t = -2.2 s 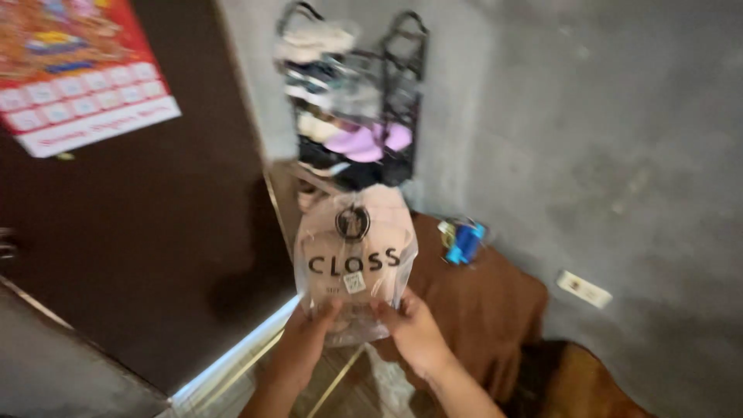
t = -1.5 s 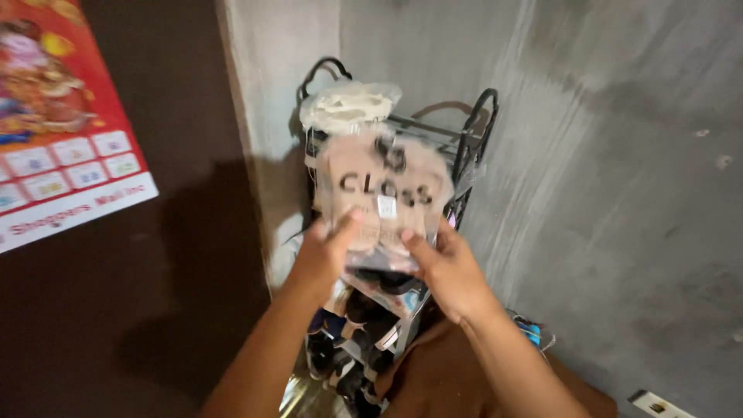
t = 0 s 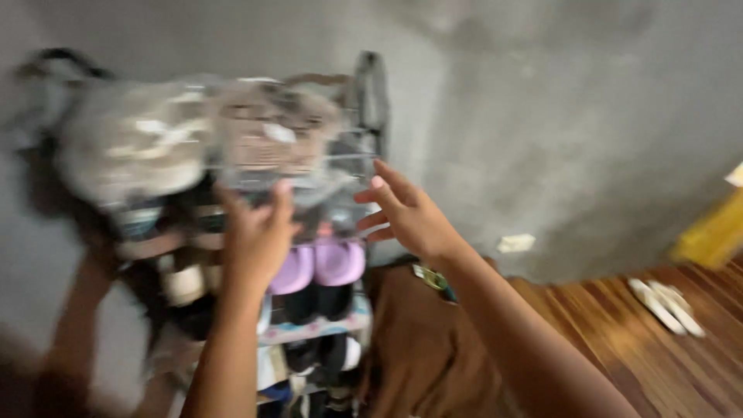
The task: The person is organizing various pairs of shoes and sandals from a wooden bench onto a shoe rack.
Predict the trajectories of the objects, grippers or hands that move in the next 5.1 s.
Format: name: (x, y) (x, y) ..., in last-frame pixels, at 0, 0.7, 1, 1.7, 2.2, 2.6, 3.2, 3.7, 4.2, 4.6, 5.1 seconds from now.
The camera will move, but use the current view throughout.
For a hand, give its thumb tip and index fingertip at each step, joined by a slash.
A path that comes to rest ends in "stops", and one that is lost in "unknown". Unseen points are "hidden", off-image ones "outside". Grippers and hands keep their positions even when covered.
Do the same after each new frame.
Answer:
cream strappy sandal (left foot): (656, 307) (656, 307) (656, 307) (656, 307) (656, 307) (640, 294) (665, 259) outside outside hidden hidden
cream strappy sandal (right foot): (678, 309) (678, 309) (678, 309) (678, 309) (678, 309) (656, 304) (674, 266) (671, 309) outside outside outside
left hand: (284, 186)/(224, 190) outside outside (667, 311)/(665, 318) (634, 331)/(633, 339) (648, 328)/(635, 333) (663, 301)/(656, 305) (741, 383)/(706, 381) outside outside outside
right hand: (376, 179)/(380, 161) outside outside outside/(732, 311) (696, 314)/(692, 319) (673, 322)/(675, 325) (704, 283)/(692, 284) (741, 340)/(698, 339) outside outside outside

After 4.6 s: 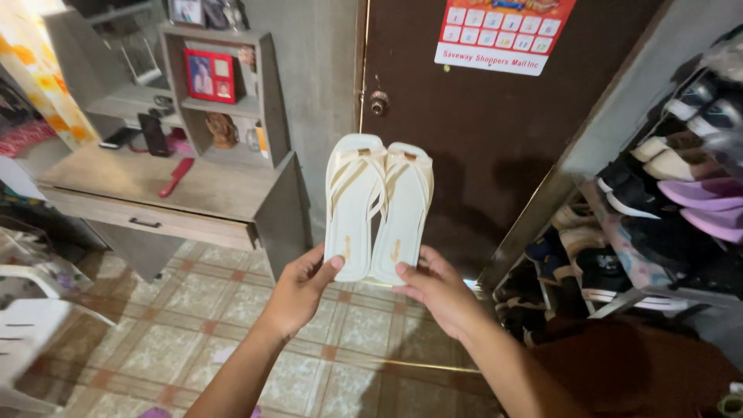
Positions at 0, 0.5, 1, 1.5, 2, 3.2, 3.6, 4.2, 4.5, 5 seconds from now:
cream strappy sandal (left foot): (353, 207) (366, 125) (557, 102) (672, 75) (680, 75) hidden hidden hidden hidden hidden
cream strappy sandal (right foot): (402, 214) (422, 167) (618, 132) (712, 98) (719, 94) hidden hidden hidden hidden hidden
white sneaker (left foot): hidden hidden hidden hidden hidden (504, 167) (502, 204) (492, 212) (489, 207) (482, 188)
white sneaker (right foot): hidden hidden hidden (498, 136) (498, 136) (498, 136) (498, 136) (498, 136) (498, 160) (493, 155)
left hand: (341, 259)/(349, 241) (361, 186)/(374, 181) (517, 121)/(534, 126) (632, 74)/(636, 90) (628, 84)/(625, 93) (485, 183)/(484, 188) (494, 217)/(504, 206) (475, 229)/(476, 229) (469, 227)/(471, 226) (465, 208)/(470, 205)
right hand: (401, 263)/(400, 249) (405, 203)/(413, 197) (556, 144)/(570, 144) (661, 85)/(695, 85) (653, 96)/(672, 103) (499, 186)/(501, 190) (484, 230)/(487, 234) (478, 231)/(485, 235) (488, 242)/(500, 236) (487, 231)/(497, 233)

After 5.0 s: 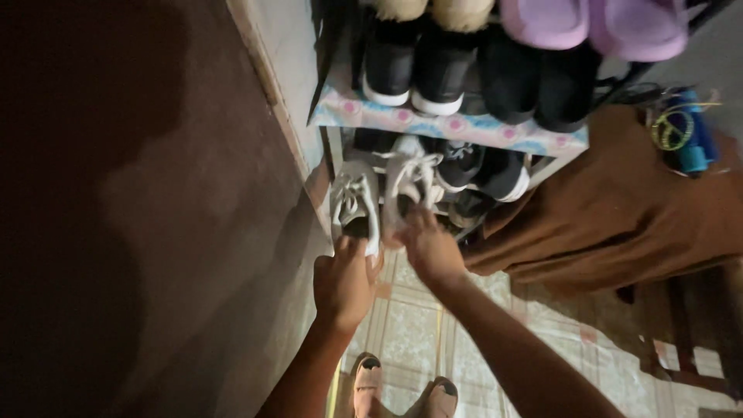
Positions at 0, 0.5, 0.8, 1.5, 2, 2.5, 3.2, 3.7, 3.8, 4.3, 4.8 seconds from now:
white sneaker (left foot): (355, 209) (445, 273) (663, 379) outside outside outside outside stops
white sneaker (right foot): (410, 192) (621, 379) outside outside outside outside outside stops
left hand: (370, 260)/(367, 247) (455, 347)/(448, 335) outside outside outside outside outside outside outside/(724, 344) (683, 360)/(665, 344) (527, 249)/(513, 240)
right hand: (402, 236)/(411, 222) (486, 346)/(484, 345) outside outside outside outside outside outside outside (700, 327)/(665, 303) (563, 217)/(549, 205)

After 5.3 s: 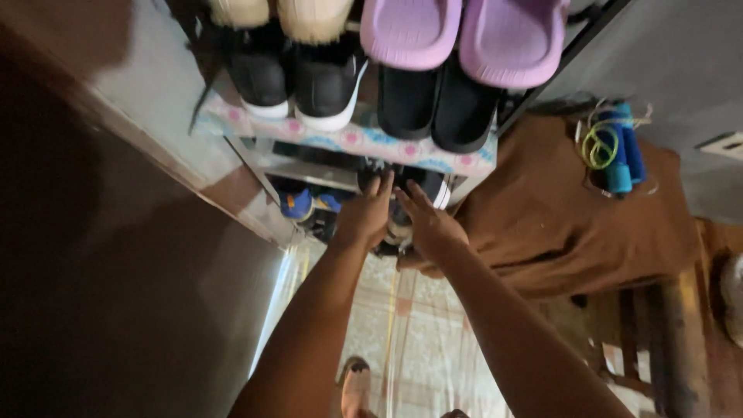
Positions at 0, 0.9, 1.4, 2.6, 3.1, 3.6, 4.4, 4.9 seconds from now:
black sneaker with white sole (left foot): (376, 181) (431, 284) outside outside outside outside outside hidden
black sneaker with white sole (right foot): (426, 192) (488, 280) outside outside outside outside outside hidden
left hand: (380, 212)/(387, 172) (432, 359)/(440, 336) outside outside outside outside outside outside
right hand: (411, 236)/(402, 191) (470, 369)/(484, 344) outside outside outside outside outside outside

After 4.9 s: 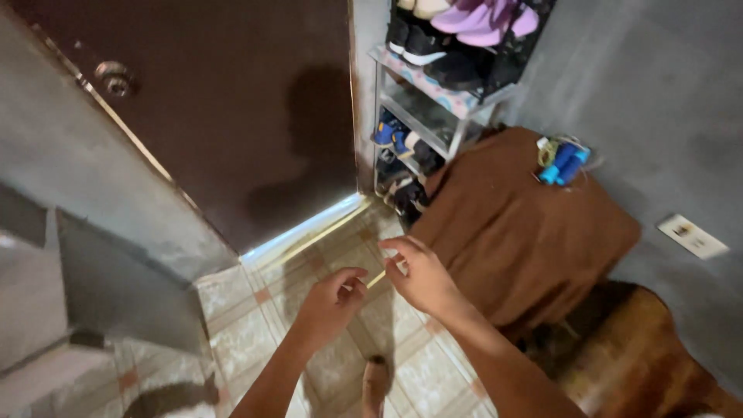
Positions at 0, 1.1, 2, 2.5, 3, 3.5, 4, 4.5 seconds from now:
navy and blue sneaker with orange tab (left foot): (385, 130) (385, 130) (332, 131) (324, 128) (322, 115) (325, 127) (332, 188) (443, 312)
navy and blue sneaker with orange tab (right foot): (402, 143) (402, 143) (371, 151) (357, 153) (354, 146) (353, 152) (349, 220) (462, 377)
left hand: (362, 290)/(364, 274) (301, 154)/(306, 150) (319, 140)/(322, 136) (303, 131)/(307, 126) (300, 122)/(304, 118) (299, 135)/(305, 132) (292, 194)/(300, 190) (385, 323)/(394, 320)
right hand: (388, 260)/(382, 242) (320, 156)/(328, 145) (350, 150)/(353, 139) (322, 149)/(333, 143) (320, 143)/(329, 139) (313, 155)/(322, 149) (297, 217)/(305, 213) (382, 366)/(398, 366)

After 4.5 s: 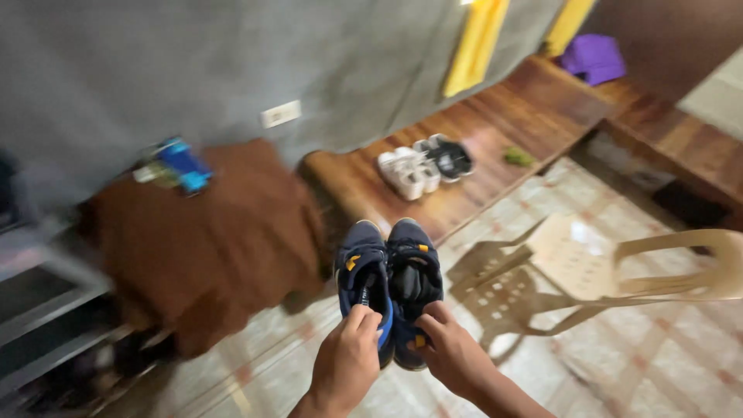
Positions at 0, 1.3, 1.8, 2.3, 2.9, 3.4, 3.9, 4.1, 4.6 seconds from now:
navy and blue sneaker with orange tab (left foot): (365, 284) (491, 129) (475, 141) (479, 147) (479, 147) hidden hidden hidden hidden
navy and blue sneaker with orange tab (right foot): (413, 284) (509, 132) (488, 132) (490, 138) (490, 138) hidden hidden hidden hidden
black sneaker with three white stripes (right foot): (177, 290) (177, 290) (177, 290) (177, 290) (177, 290) (177, 290) (177, 290) (177, 290) (177, 333)
left hand: (380, 333)/(378, 321) (506, 140)/(504, 140) (495, 149)/(493, 148) (490, 158)/(481, 160) (432, 240)/(420, 242) (407, 364)/(397, 366) (293, 371)/(294, 375) (246, 372)/(242, 372) (184, 404)/(175, 405)
right hand: (415, 349)/(415, 330) (520, 152)/(519, 147) (507, 142)/(504, 141) (502, 148)/(494, 147) (448, 194)/(428, 195) (393, 297)/(372, 304) (292, 328)/(273, 327) (247, 337)/(229, 328) (175, 352)/(156, 333)

